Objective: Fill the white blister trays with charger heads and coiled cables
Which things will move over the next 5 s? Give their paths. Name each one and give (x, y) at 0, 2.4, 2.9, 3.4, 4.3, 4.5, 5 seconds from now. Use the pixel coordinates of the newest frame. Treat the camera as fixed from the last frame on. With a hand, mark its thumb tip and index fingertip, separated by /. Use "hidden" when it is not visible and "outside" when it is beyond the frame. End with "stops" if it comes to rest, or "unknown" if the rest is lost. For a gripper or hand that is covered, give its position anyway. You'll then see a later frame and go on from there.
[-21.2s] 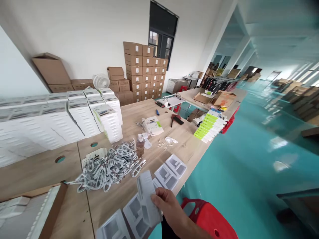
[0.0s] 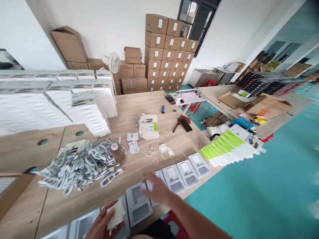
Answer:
white charger head: (116, 214) (94, 226) stops
left hand: (117, 209)/(118, 201) outside outside outside outside outside outside

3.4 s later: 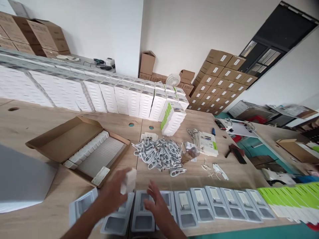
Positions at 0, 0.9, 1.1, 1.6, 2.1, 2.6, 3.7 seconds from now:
white charger head: (131, 178) (128, 214) (140, 210) (166, 199) stops
white charger head: (128, 182) (125, 217) (130, 222) (125, 214) (136, 211) (143, 204) hidden
white charger head: (125, 187) (123, 221) (126, 225) (121, 219) (128, 220) (121, 215) (120, 201)
left hand: (126, 191)/(131, 169) (128, 199)/(133, 205) (132, 205)/(134, 212) (125, 209)/(127, 206) (131, 209)/(132, 206) (121, 214)/(120, 203) (108, 165)/(108, 163)
right hand: (147, 203)/(151, 184) (127, 231)/(126, 207) (146, 221)/(143, 203) (173, 207)/(166, 199) (142, 219)/(140, 208) (146, 212)/(143, 204) (121, 210)/(118, 200)

